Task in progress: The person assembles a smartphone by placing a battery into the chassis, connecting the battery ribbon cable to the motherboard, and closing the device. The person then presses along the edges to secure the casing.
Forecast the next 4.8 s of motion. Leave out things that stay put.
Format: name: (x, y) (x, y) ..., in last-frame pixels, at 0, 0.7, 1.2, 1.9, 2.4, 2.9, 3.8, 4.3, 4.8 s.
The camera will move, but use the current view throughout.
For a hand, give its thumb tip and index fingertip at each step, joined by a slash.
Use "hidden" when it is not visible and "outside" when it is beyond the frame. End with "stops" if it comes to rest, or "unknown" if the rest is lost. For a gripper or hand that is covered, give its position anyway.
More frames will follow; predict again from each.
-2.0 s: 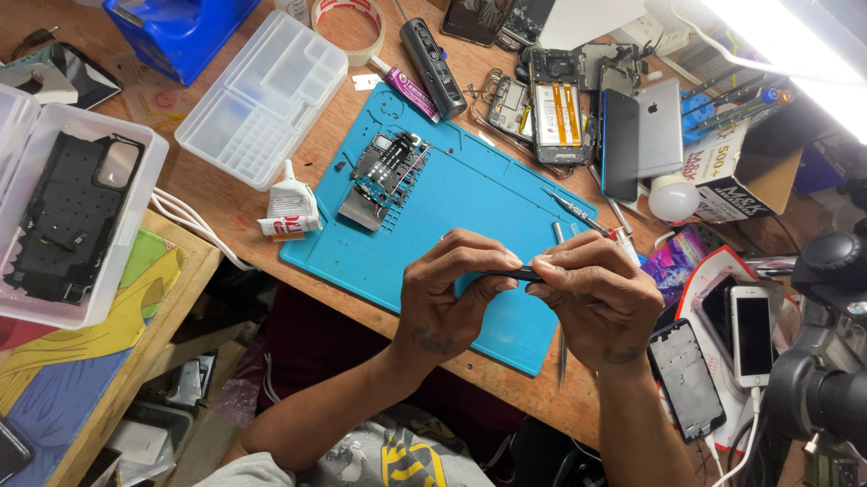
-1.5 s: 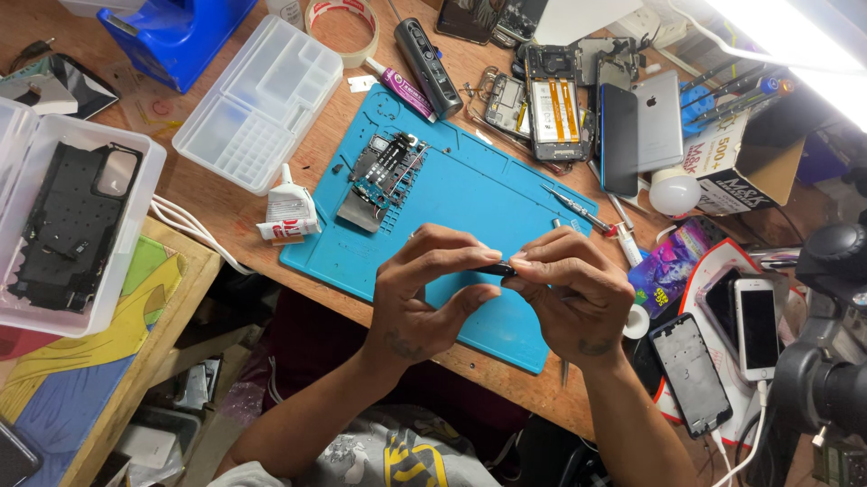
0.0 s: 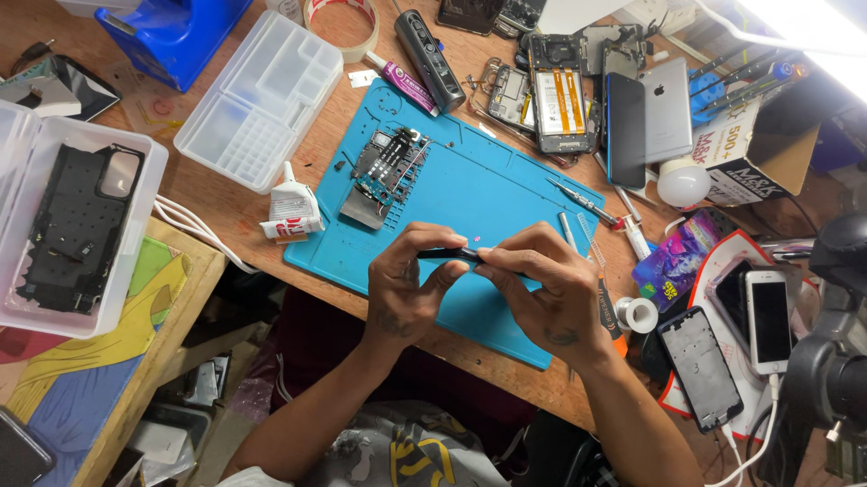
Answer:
black smartphone with exposed back: (474, 258) (465, 255) (467, 256) (488, 266) (488, 274) (487, 271) (530, 262) (538, 265) (546, 270)
left hand: (464, 265)/(459, 244) (444, 258)/(449, 247) (442, 255)/(437, 245) (429, 253)/(426, 244) (508, 284)/(504, 254) (545, 294)/(549, 287) (510, 269)/(510, 244) (566, 283)/(565, 261) (571, 286)/(576, 268)
right hand: (480, 272)/(482, 256) (457, 267)/(464, 254) (458, 282)/(467, 241) (550, 294)/(550, 267) (553, 302)/(555, 284) (548, 301)/(553, 276) (548, 279)/(564, 254) (567, 285)/(579, 263) (569, 293)/(583, 277)

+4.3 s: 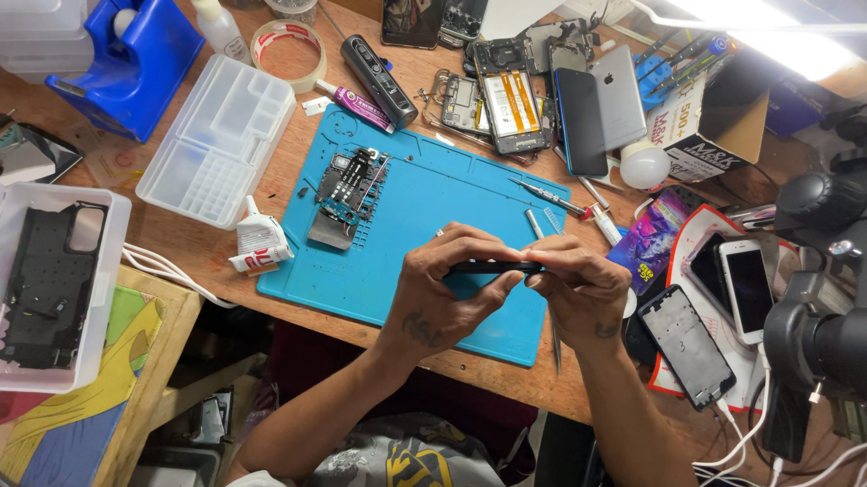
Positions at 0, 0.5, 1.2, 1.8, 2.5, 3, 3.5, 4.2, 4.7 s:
black smartphone with exposed back: (496, 266) (504, 270) (500, 268) (477, 273) (494, 272) (500, 266) (471, 272) stops
left hand: (521, 280)/(516, 259) (528, 283)/(528, 264) (467, 278)/(466, 261) (469, 277)/(463, 275) (462, 285)/(459, 255) (472, 270)/(491, 255) (506, 275)/(507, 260) (513, 275)/(506, 272) (509, 280)/(516, 272)
right hand: (530, 281)/(536, 259) (531, 289)/(541, 272) (509, 295)/(514, 257) (480, 291)/(484, 269) (496, 288)/(502, 261) (526, 281)/(548, 250) (523, 271)/(527, 259) (528, 277)/(533, 266) (528, 280)/(531, 272)

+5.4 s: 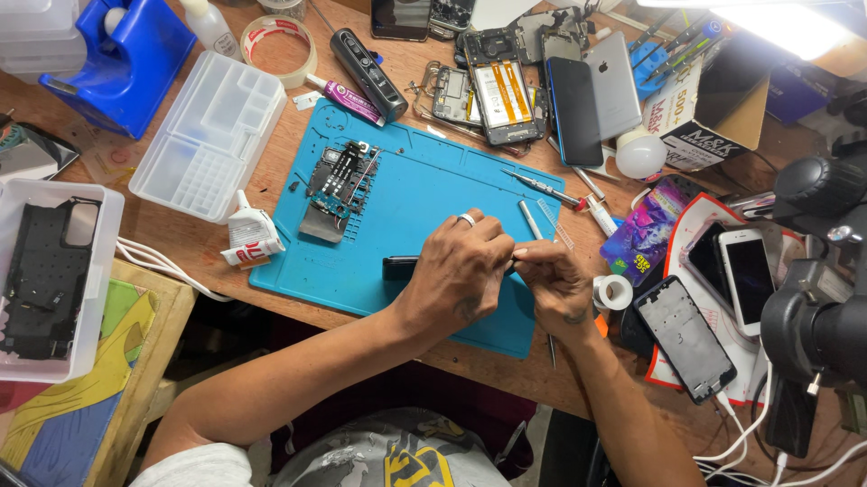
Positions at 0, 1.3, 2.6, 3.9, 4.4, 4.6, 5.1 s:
black smartphone with exposed back: (458, 265) (459, 265) (476, 248) (441, 275) (431, 279) stops
left hand: (506, 261)/(500, 264) (496, 266)/(499, 262) (469, 290)/(465, 269) (393, 287)/(432, 266) (415, 288)/(421, 270) stops
right hand: (520, 268)/(523, 260) (515, 265)/(519, 257) (512, 272)/(525, 257) (436, 284)/(438, 270) (431, 289)/(429, 271) stops

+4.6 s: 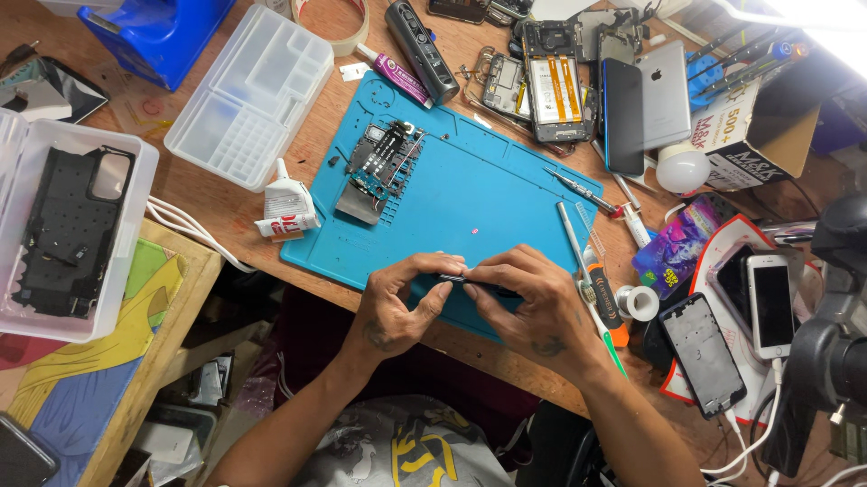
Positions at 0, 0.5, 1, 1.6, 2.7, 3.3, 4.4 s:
black smartphone with exposed back: (471, 283) (474, 282) (476, 280) (480, 280) (490, 283) (493, 284) (501, 285)
left hand: (448, 287)/(458, 272) (451, 283)/(459, 273) (452, 281)/(460, 269) (459, 287)/(464, 272) (475, 288)/(474, 277) (474, 285)/(473, 276) (488, 290)/(482, 278)
right hand: (470, 292)/(469, 276) (471, 290)/(467, 276) (471, 287)/(468, 272) (480, 288)/(483, 275) (491, 294)/(493, 279) (493, 295)/(493, 278) (510, 305)/(516, 271)

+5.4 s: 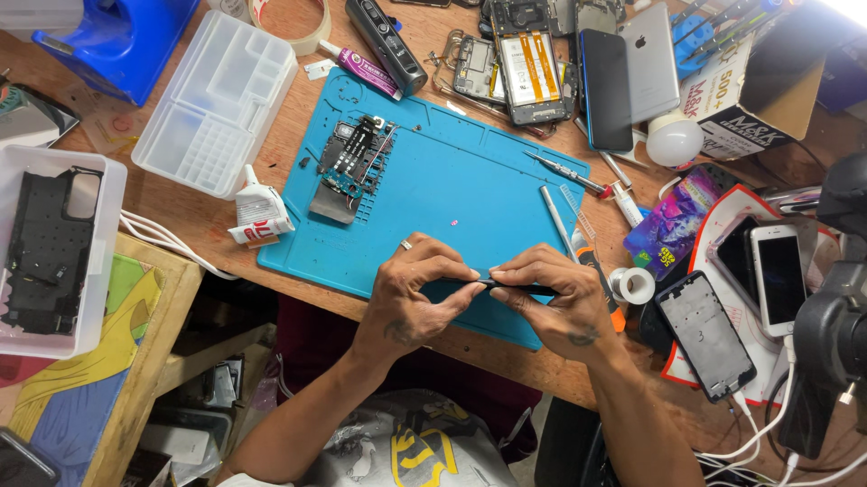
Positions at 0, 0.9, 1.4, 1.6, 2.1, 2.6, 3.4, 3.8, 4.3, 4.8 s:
left hand: (480, 290)/(473, 280) (481, 281)/(474, 269) (510, 290)/(504, 281) (511, 288)/(506, 286) (516, 296)/(520, 278) (544, 289)/(542, 282) (544, 288)/(547, 278) (546, 289)/(552, 275) (552, 286)/(547, 282) (531, 281)/(531, 268)
right hand: (495, 296)/(495, 280) (515, 300)/(516, 268) (526, 297)/(526, 278) (526, 297)/(527, 280) (554, 298)/(549, 279) (556, 295)/(554, 277) (554, 296)/(552, 271) (555, 288)/(553, 275) (561, 286)/(556, 277) (555, 288)/(551, 269)

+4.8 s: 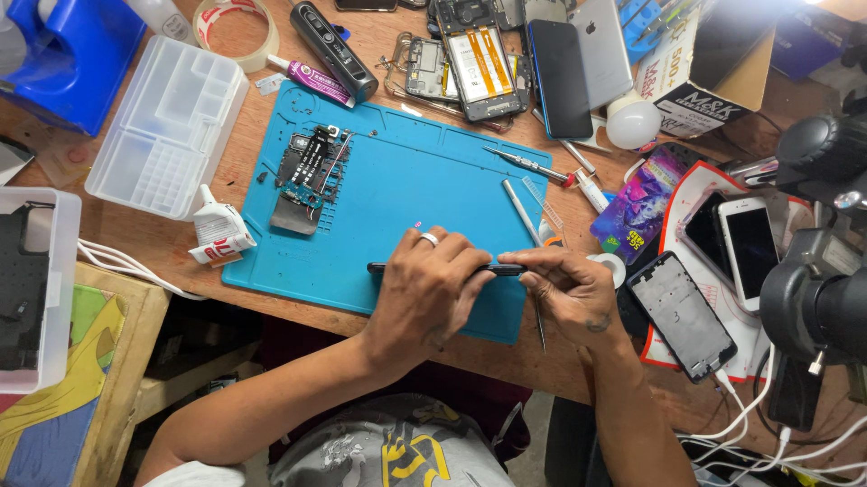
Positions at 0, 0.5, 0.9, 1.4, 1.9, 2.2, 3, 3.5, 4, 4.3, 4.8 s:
black smartphone with exposed back: (447, 269) (448, 274) (449, 274) (446, 279) (452, 276) (466, 272) (492, 286) (491, 294) (488, 295) (488, 299) (481, 295)
left hand: (489, 274)/(488, 261) (486, 280)/(482, 275) (472, 278)/(469, 262) (462, 281)/(455, 280) (449, 278)/(441, 269) (453, 261)/(449, 255) (453, 275)/(471, 275) (465, 274)/(477, 285) (476, 260)/(480, 282) (482, 257)/(476, 284) (475, 253)/(472, 250)
right hand: (524, 278)/(518, 259) (505, 283)/(499, 267) (506, 283)/(500, 266) (480, 286)/(477, 269) (484, 293)/(484, 256) (505, 269)/(518, 227) (525, 254)/(535, 218) (514, 260)/(524, 222) (500, 269)/(512, 222) (493, 271)/(509, 224) (495, 274)/(511, 220)

